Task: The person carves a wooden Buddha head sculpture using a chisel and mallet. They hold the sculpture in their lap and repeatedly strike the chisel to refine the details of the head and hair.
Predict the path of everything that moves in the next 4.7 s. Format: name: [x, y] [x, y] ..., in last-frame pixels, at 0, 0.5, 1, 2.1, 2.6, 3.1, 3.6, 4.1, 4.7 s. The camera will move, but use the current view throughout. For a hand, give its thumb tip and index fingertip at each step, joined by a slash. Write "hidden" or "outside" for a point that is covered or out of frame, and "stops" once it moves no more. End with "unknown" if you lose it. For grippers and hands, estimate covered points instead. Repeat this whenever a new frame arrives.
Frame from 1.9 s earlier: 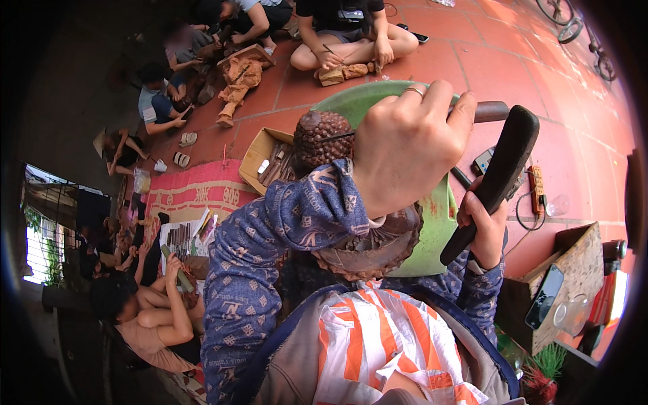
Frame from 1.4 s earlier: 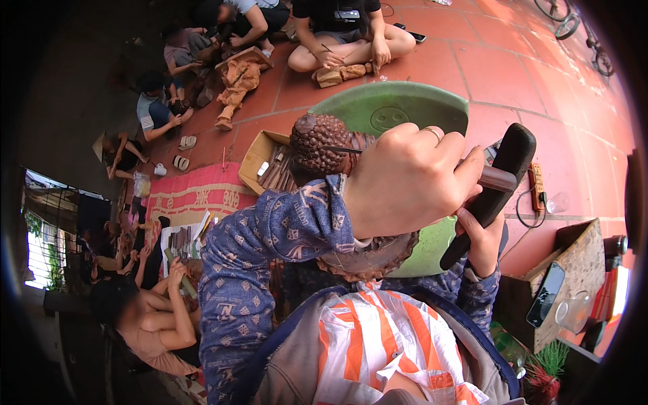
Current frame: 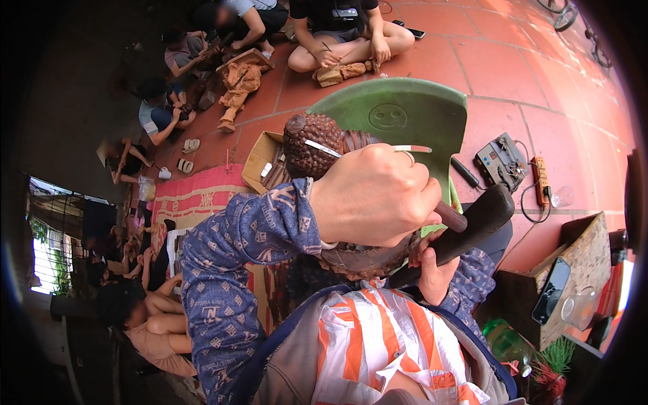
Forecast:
wooden-handled carving chisel: [449, 216] [459, 227] [452, 262] [449, 247] [464, 267] [480, 291] [452, 326] [398, 298] [409, 293]
dark wooden mallet: [461, 235] [467, 239] [478, 238] [473, 254] [497, 271] [523, 310] [510, 311] [464, 315] [452, 312]
left hand: [423, 222]/[416, 195] [429, 235]/[427, 201] [425, 257]/[425, 229] [422, 250]/[417, 216] [429, 268]/[431, 226] [441, 289]/[439, 240] [442, 279]/[443, 279] [404, 278]/[381, 256] [412, 273]/[392, 250]
right hand: [426, 249]/[430, 239] [429, 249]/[433, 240] [430, 243]/[442, 239] [439, 282]/[438, 251] [439, 281]/[459, 244] [483, 295]/[493, 260] [462, 287]/[499, 267] [442, 268]/[471, 268] [439, 260]/[473, 262]

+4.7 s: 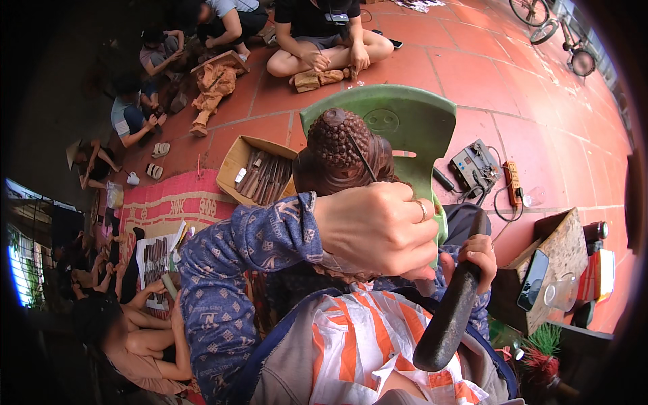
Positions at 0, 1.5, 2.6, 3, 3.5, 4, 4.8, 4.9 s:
wooden-handled carving chisel: [423, 286] [410, 297] [409, 333] [418, 346] [439, 347] [456, 318] [448, 251] [442, 243]
dark wooden mallet: [454, 302] [448, 289] [459, 309] [476, 323] [488, 322] [483, 302] [468, 265] [463, 263]
left hand: [422, 267]/[405, 246] [409, 273]/[390, 253] [425, 312]/[383, 268] [437, 324]/[390, 270] [445, 319]/[404, 273] [429, 306]/[441, 275] [424, 249]/[424, 222] [417, 238]/[417, 213]
right hand: [435, 256]/[469, 254] [427, 251]/[457, 250] [449, 261]/[477, 266] [471, 262]/[495, 273] [481, 258]/[500, 270] [461, 251]/[478, 259] [424, 254]/[439, 251] [419, 254]/[434, 254]

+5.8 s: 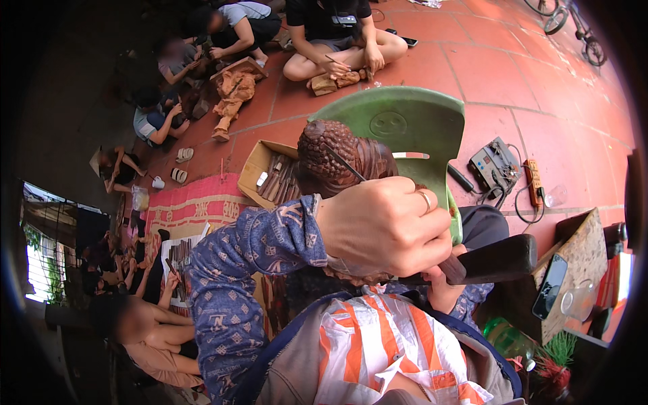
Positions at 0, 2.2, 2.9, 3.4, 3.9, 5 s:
wooden-handled carving chisel: [451, 267] [435, 284] [450, 309] [448, 331] [451, 342] [461, 346]
dark wooden mallet: [484, 263] [468, 264] [489, 293] [505, 313] [514, 322] [529, 330]
left hand: [426, 256]/[426, 232] [411, 273]/[417, 245] [423, 305]/[433, 263] [423, 322]/[431, 271] [427, 330]/[440, 283] [435, 341]/[439, 277]
right hand: [429, 264]/[439, 263] [438, 226]/[464, 226] [473, 240]/[491, 249] [489, 248]/[503, 262] [502, 253]/[513, 267] [520, 253]/[529, 270]

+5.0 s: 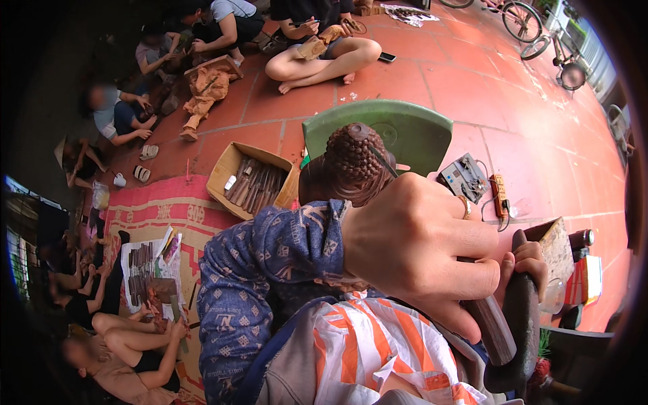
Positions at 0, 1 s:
wooden-handled carving chisel: [490, 324] [544, 273]
dark wooden mallet: [520, 316] [588, 296]
left hand: [463, 326]/[466, 269] [523, 303]/[513, 230]
right hand: [506, 253]/[515, 267] [539, 241]/[546, 250]

